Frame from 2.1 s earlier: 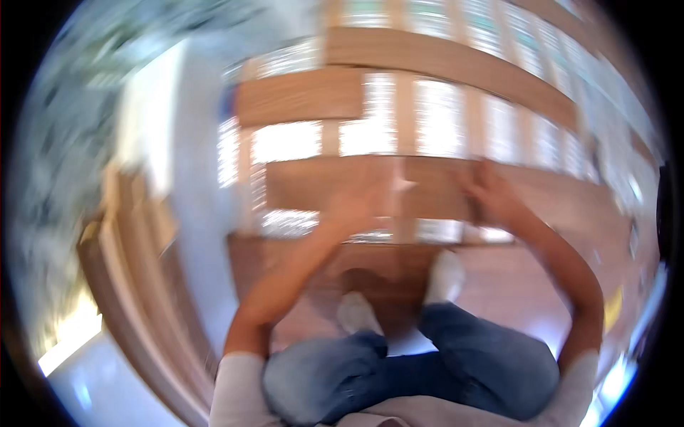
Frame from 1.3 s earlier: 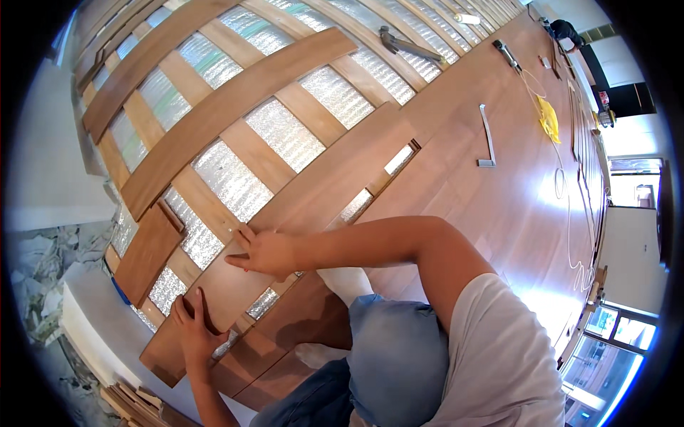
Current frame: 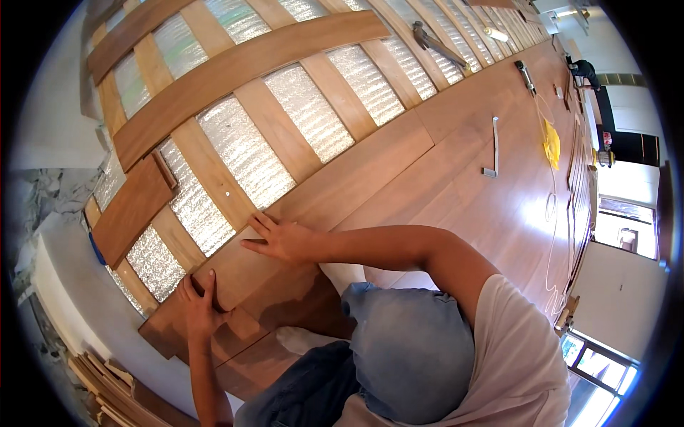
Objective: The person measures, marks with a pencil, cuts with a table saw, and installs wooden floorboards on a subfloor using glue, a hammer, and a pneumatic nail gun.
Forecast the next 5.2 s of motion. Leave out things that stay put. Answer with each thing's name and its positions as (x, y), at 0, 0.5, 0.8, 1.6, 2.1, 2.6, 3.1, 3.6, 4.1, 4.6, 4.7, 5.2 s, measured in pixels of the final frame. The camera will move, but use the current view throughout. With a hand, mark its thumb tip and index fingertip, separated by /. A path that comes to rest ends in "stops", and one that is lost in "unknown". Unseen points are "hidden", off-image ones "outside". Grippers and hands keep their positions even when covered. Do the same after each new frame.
long wooden floorboard: (305, 207) (304, 206) (316, 202) (326, 202) (322, 203) (320, 204) (321, 211) (319, 217) (305, 212) (303, 203) (312, 197) (329, 193)
left hand: (227, 310)/(210, 270) (211, 289)/(192, 267) (198, 274)/(186, 279) (186, 283)/(184, 297) (200, 275)/(194, 279) (205, 271)/(193, 274) (240, 265)/(224, 248) (242, 264)/(229, 250) (240, 258)/(227, 244) (245, 257)/(226, 238) (244, 260)/(221, 239) (234, 278)/(215, 262)
right hand: (271, 248)/(242, 240) (270, 250)/(245, 238) (282, 241)/(268, 229) (398, 161)/(403, 181) (400, 159)/(405, 179) (400, 158)/(407, 178) (403, 159)/(409, 177) (404, 159)/(410, 176) (402, 156)/(407, 173) (397, 154)/(400, 170) (394, 156)/(400, 173) (402, 162)/(415, 144)

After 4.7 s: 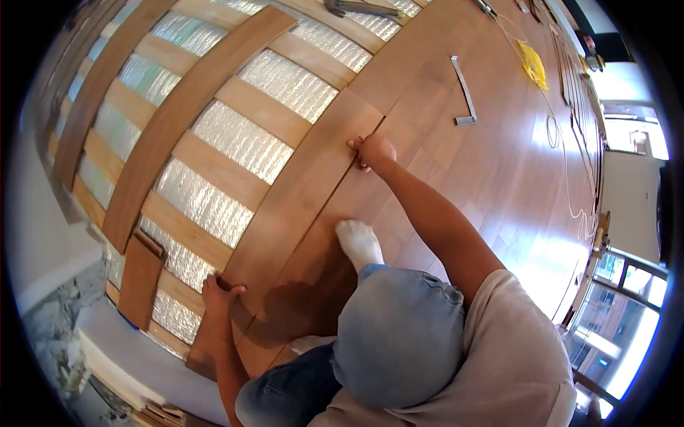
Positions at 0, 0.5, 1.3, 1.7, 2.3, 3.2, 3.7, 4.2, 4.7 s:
long wooden floorboard: (286, 208) (304, 189) (307, 190) (310, 187) (263, 246) (218, 358) stops
red pencil: (360, 140) (359, 148) (376, 149) (362, 141) (283, 256) (196, 401) outside (141, 398) (194, 384)
left hand: (243, 289)/(218, 276) (239, 307)/(219, 298) (231, 309)/(214, 299) (243, 308)/(224, 298) (246, 287)/(211, 286) (227, 345)/(221, 350) (224, 351)/(213, 358) (222, 358)/(212, 361) (224, 357)/(212, 361)
right hand: (348, 143)/(360, 157) (355, 147)/(362, 123) (374, 146)/(378, 124) (359, 140)/(363, 115) (372, 111)/(373, 88) (196, 403)/(198, 407) outside (139, 400)/(144, 395) (196, 388)/(195, 382)

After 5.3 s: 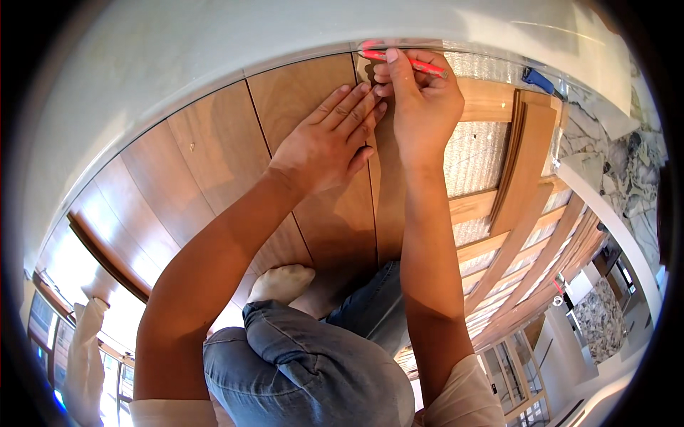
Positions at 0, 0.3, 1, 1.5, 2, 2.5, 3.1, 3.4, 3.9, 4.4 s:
red pencil: (404, 62) (402, 61) (459, 64) (484, 67) (438, 60) (399, 60) (507, 87) (453, 83) (395, 64) (362, 65)
right hand: (395, 52)/(398, 56) (392, 52)/(394, 55) (454, 55)/(456, 58) (480, 55)/(479, 61) (432, 50)/(432, 52) (390, 49)/(393, 53) (505, 77)/(504, 81) (453, 71)/(452, 74) (383, 52)/(385, 54) (350, 53)/(350, 52)

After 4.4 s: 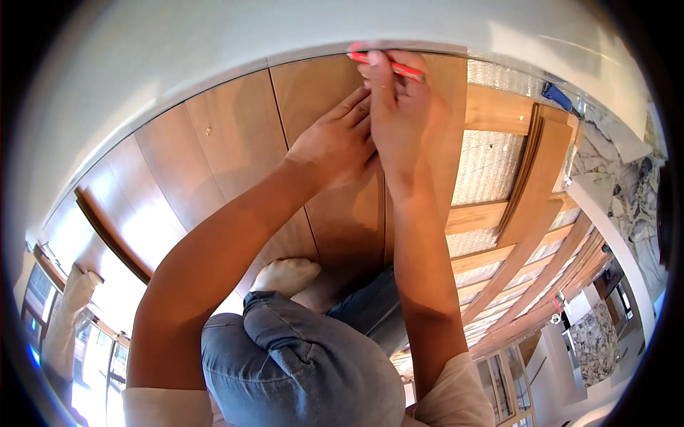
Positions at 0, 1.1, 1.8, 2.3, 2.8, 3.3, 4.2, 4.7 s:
long wooden floorboard: (448, 155) (448, 155) (409, 245) (414, 249) (411, 260) (398, 276) (445, 283) (436, 270)
red pencil: (387, 65) (436, 162) (443, 250) (445, 255) (446, 261) (465, 317) hidden hidden
left hand: (377, 151)/(386, 119) (384, 145)/(400, 106) (378, 128)/(387, 88) (387, 133)/(402, 87) (437, 154)/(467, 122) (488, 171)/(470, 130) (341, 184)/(377, 159) (341, 164)/(361, 142)
right hand: (376, 53)/(376, 51) (435, 138)/(425, 130) (430, 240)/(435, 245) (432, 236)/(433, 240) (432, 238)/(429, 237) (449, 271)/(440, 259) (438, 345)/(429, 343) (414, 336)/(405, 336)

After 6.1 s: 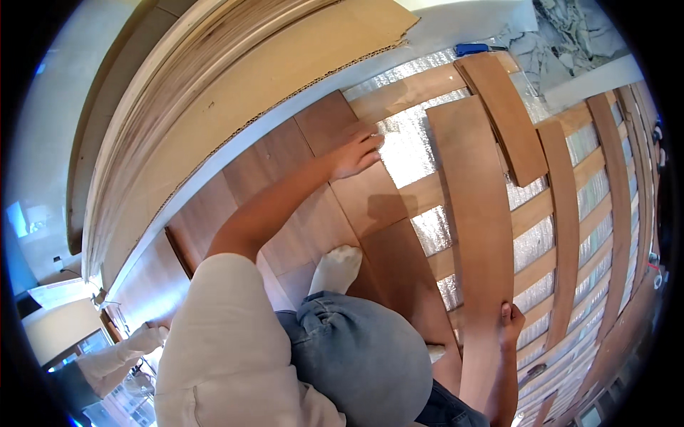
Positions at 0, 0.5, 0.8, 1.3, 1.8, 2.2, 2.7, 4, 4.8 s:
long wooden floorboard: (483, 224) (471, 210) (474, 206) (475, 209) (438, 149) (438, 149) (438, 149) (438, 149) (500, 250)
short wooden floorboard: (355, 171) (355, 171) (355, 171) (355, 171) (355, 171) (355, 171) (358, 191) (421, 161) (437, 141)
red pencil: hidden hidden hidden hidden (461, 247) (454, 278) (454, 278) (454, 278) (453, 293)
left hand: (378, 160)/(378, 148) (364, 157)/(369, 125) (373, 149)/(384, 122) (323, 167)/(313, 141) (320, 165)/(315, 141) (281, 164)/(274, 153) (286, 151)/(281, 139) (405, 165)/(400, 159) (435, 149)/(427, 149)
right hand: (506, 303)/(501, 315) (510, 288)/(507, 302) (514, 276)/(512, 292) (510, 261)/(514, 274) (459, 252)/(469, 243) (277, 197)/(246, 172) (314, 165)/(303, 140) (453, 137)/(456, 153) (445, 306)/(447, 299)

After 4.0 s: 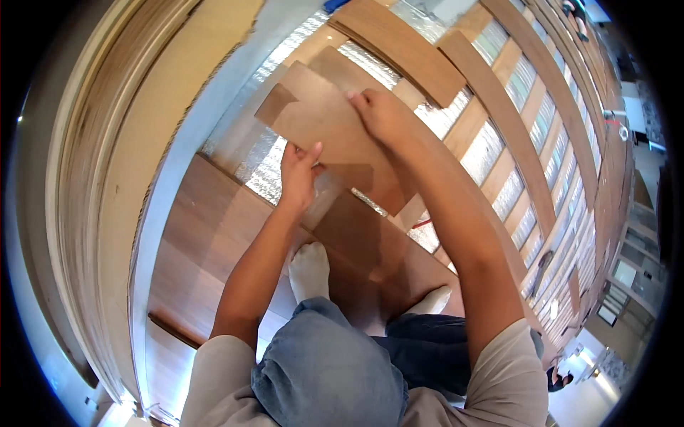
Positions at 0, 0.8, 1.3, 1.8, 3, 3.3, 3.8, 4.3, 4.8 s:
long wooden floorboard: (502, 240) (445, 177) (493, 207) hidden hidden hidden outside outside outside
short wooden floorboard: (333, 130) (343, 103) (362, 107) hidden hidden hidden outside outside outside
red pencil: (422, 223) (428, 234) (467, 320) (494, 405) hidden hidden hidden hidden hidden
left hand: (319, 143)/(312, 140) (342, 112)/(335, 115) (317, 89)/(327, 87) unknown
right hand: (353, 94)/(363, 107) (427, 248)/(425, 241) (487, 264)/(486, 257) (503, 400)/(484, 401) unknown

